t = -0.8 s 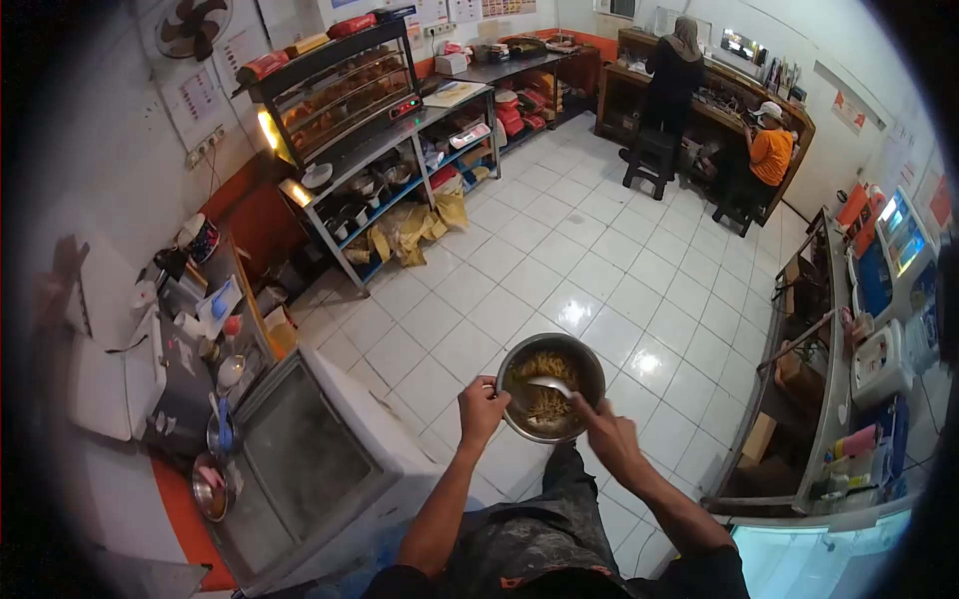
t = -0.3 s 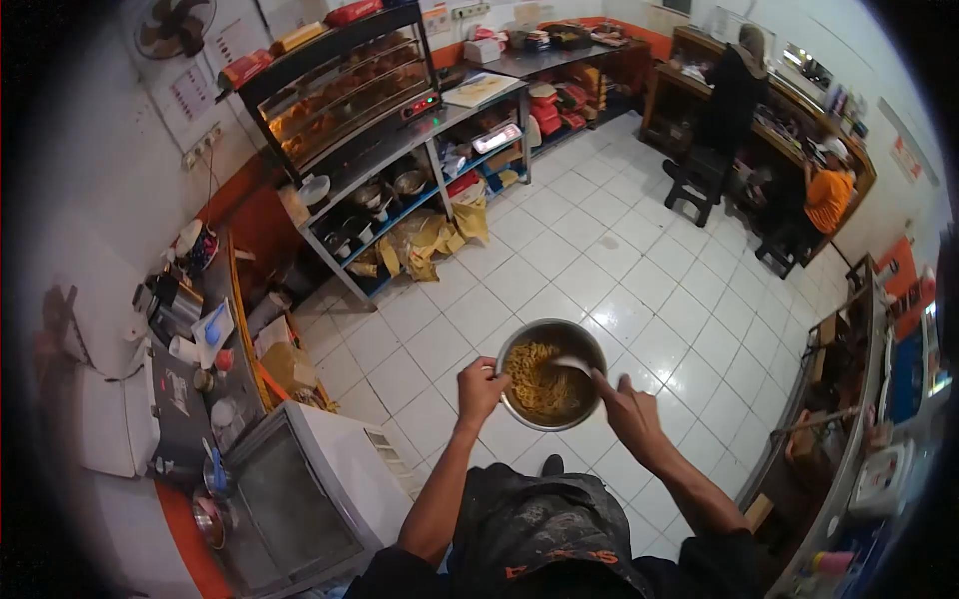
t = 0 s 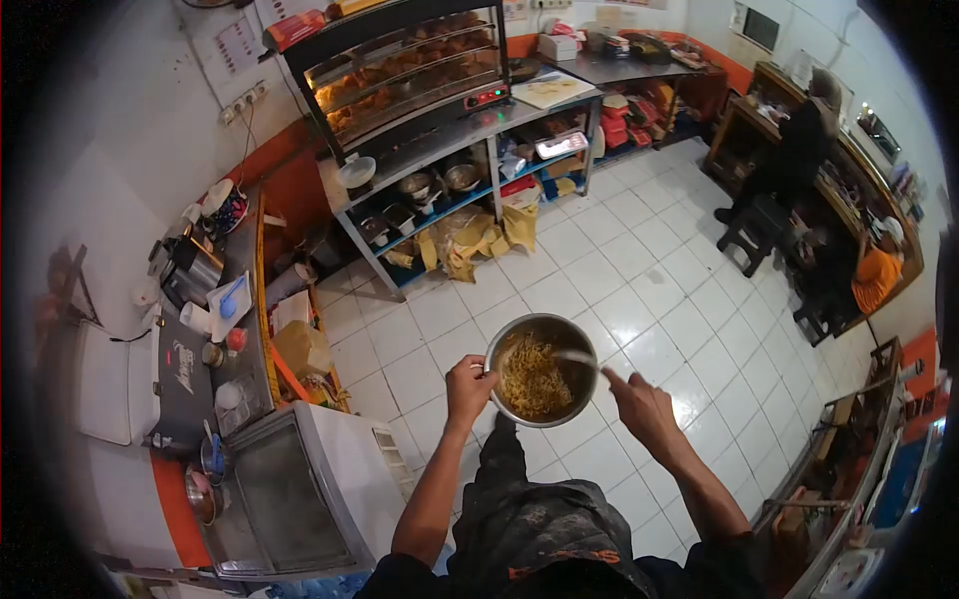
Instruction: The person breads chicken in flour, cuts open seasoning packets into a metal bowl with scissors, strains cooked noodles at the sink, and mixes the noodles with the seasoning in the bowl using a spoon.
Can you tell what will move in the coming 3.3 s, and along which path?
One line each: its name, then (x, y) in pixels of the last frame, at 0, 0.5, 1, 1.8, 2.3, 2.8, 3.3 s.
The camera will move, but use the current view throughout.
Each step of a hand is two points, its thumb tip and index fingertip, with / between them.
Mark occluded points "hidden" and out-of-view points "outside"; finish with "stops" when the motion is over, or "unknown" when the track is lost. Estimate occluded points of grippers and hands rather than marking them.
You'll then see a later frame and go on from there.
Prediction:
metal bowl of noodles: (541, 370) (494, 265) (504, 180) (450, 146) (423, 146) (423, 137) (423, 137)
metal spoon: (583, 359) (518, 247) (524, 194) (465, 151) (431, 131) (431, 131) hidden
left hand: (496, 370)/(490, 361) (460, 262)/(455, 258) (474, 181)/(470, 180) (428, 158)/(425, 159) (407, 159)/(402, 162) (419, 191)/(411, 197) (567, 427)/(565, 433)
right hand: (612, 394)/(597, 371) (541, 251)/(530, 237) (552, 178)/(539, 172) (483, 122)/(479, 115) (492, 182)/(496, 184) (480, 212)/(482, 214) (492, 329)/(473, 338)

